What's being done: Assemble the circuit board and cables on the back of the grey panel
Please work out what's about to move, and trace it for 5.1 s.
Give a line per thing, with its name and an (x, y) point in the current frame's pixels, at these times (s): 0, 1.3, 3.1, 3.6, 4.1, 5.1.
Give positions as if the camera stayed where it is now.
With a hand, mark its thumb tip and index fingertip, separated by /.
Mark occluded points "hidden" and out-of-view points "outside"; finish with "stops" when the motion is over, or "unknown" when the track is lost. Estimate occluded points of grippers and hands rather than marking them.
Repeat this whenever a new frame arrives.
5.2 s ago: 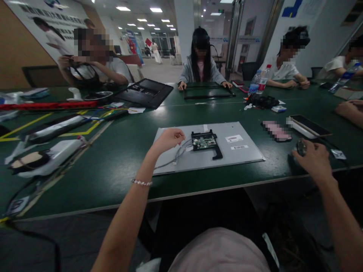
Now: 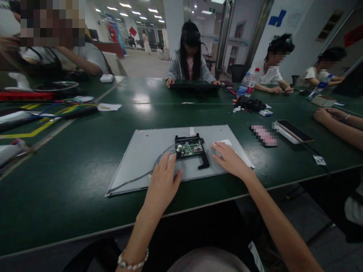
right hand: (214, 156)/(210, 148) (259, 137)/(272, 126) unknown

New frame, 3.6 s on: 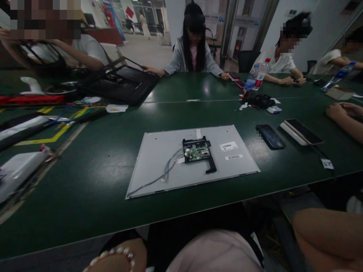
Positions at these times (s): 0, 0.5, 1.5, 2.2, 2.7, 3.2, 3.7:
smartphone with pink screen: (271, 137) (271, 137) (270, 136) (273, 143) (267, 149) (262, 163) (266, 172)

